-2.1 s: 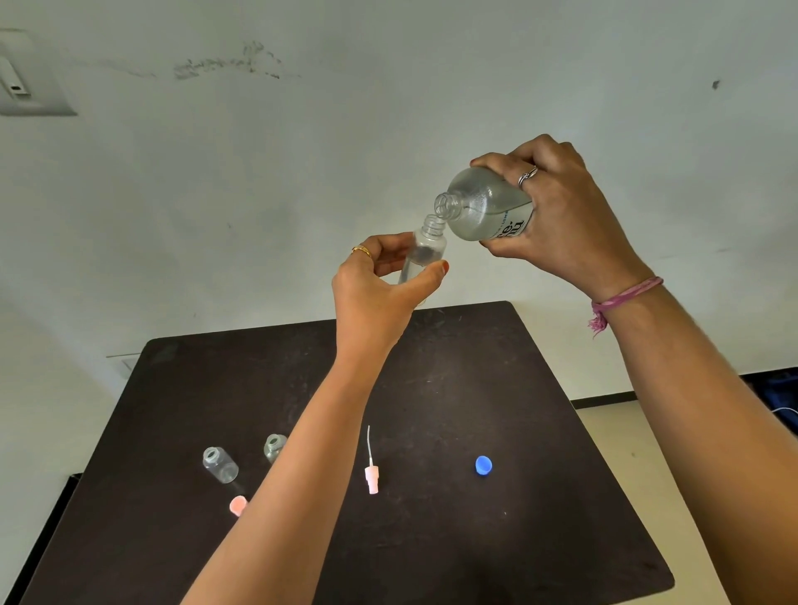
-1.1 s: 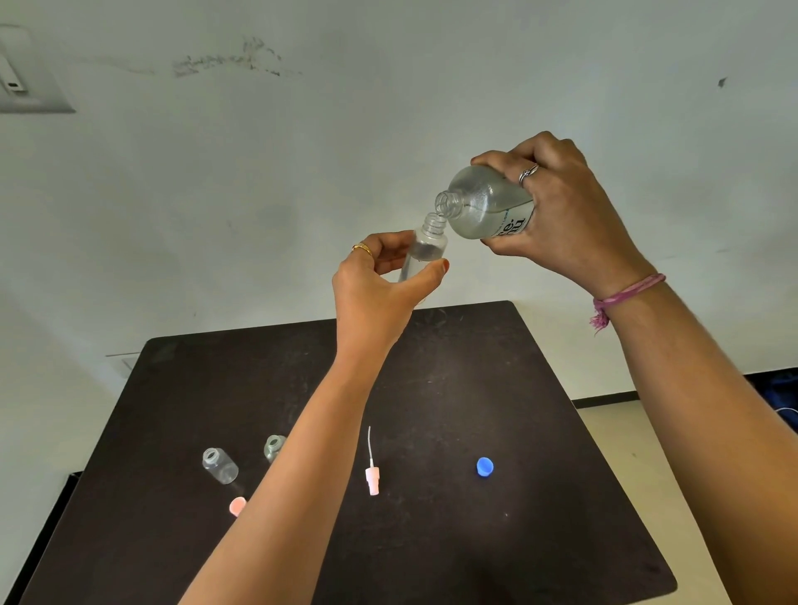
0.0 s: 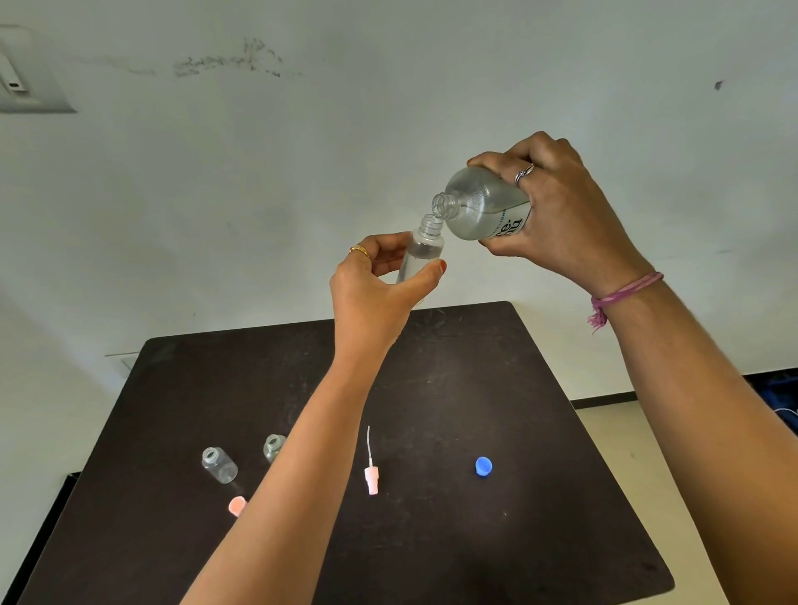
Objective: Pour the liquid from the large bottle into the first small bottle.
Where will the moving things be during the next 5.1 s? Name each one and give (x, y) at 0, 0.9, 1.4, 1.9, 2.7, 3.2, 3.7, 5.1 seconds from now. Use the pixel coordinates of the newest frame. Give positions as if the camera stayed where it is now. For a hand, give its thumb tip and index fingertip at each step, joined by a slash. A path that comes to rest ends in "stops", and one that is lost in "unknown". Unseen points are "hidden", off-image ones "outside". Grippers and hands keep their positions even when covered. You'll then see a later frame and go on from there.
large clear bottle with label: (486, 205) (487, 204) (487, 206) (488, 206) (488, 207) (486, 207) (486, 210) (482, 266)
small plain clear bottle: (423, 250) (424, 250) (422, 251) (423, 252) (423, 253) (422, 253) (422, 255) (383, 291)
left hand: (442, 258)/(410, 236) (442, 259)/(411, 238) (443, 261)/(411, 238) (445, 261)/(414, 239) (444, 261)/(414, 239) (443, 261)/(414, 241) (443, 263)/(414, 241) (402, 296)/(371, 274)
right hand: (487, 235)/(476, 164) (487, 235)/(478, 164) (487, 237)/(478, 165) (488, 237)/(478, 166) (489, 238)/(475, 166) (487, 238)/(475, 166) (485, 240)/(475, 169) (458, 287)/(476, 225)

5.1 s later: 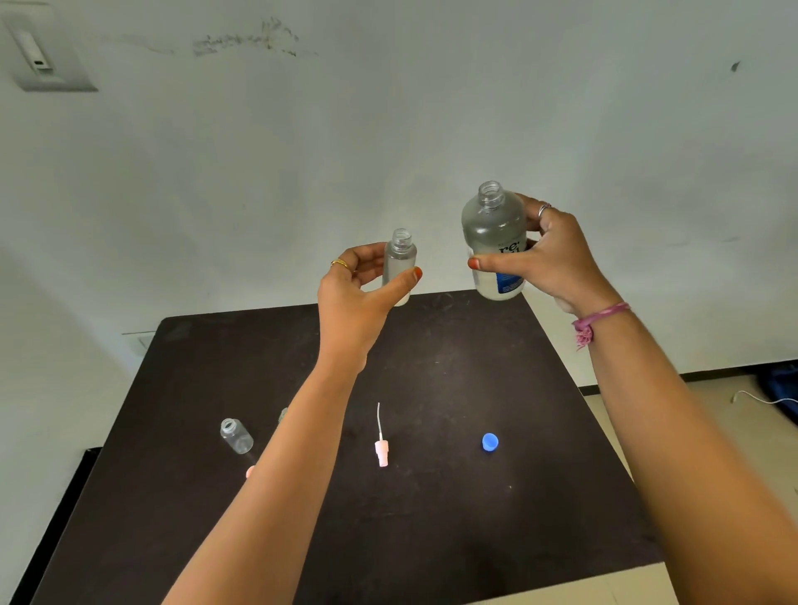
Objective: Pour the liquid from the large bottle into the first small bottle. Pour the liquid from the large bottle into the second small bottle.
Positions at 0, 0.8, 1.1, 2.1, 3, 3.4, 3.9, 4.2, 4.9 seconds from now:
large clear bottle with label: (495, 241) (445, 342) (446, 369) (454, 400) stops
small plain clear bottle: (399, 263) (348, 364) (346, 392) (349, 418) stops
small clear bottle with purple print: (288, 418) (288, 418) (288, 418) (288, 418) (291, 423) (298, 416) (341, 392) (344, 394) (341, 387)
left hand: (418, 268)/(388, 247) (362, 370)/(343, 354) (357, 397)/(341, 383) (359, 423)/(342, 410) (300, 437)/(273, 410) (292, 427)/(282, 418) (326, 398)/(296, 386) (347, 383)/(323, 378) (349, 380)/(335, 388)
right hand: (472, 260)/(490, 201) (424, 351)/(452, 313) (427, 376)/(453, 344) (436, 413)/(459, 381) stops

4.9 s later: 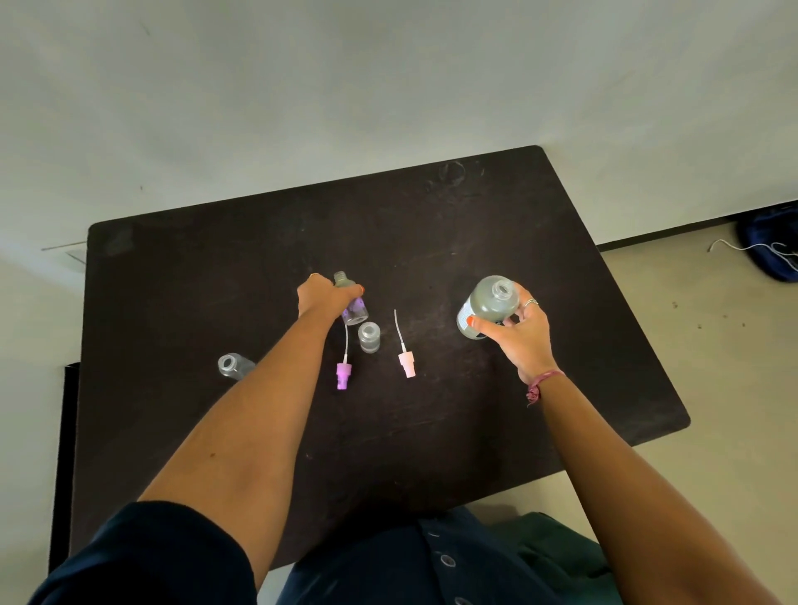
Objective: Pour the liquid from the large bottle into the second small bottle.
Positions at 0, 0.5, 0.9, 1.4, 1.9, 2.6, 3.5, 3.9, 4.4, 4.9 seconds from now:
large clear bottle with label: (487, 306) (501, 244) (516, 104) outside outside outside outside outside outside outside
small clear bottle with purple print: (350, 299) (347, 219) (374, 97) outside outside outside outside outside outside outside
left hand: (359, 290)/(342, 300) (366, 210)/(335, 196) (410, 101)/(353, 38) outside outside outside outside outside outside outside
right hand: (470, 322)/(495, 285) (476, 256)/(509, 212) (472, 130)/(521, 37) outside outside outside outside outside outside outside

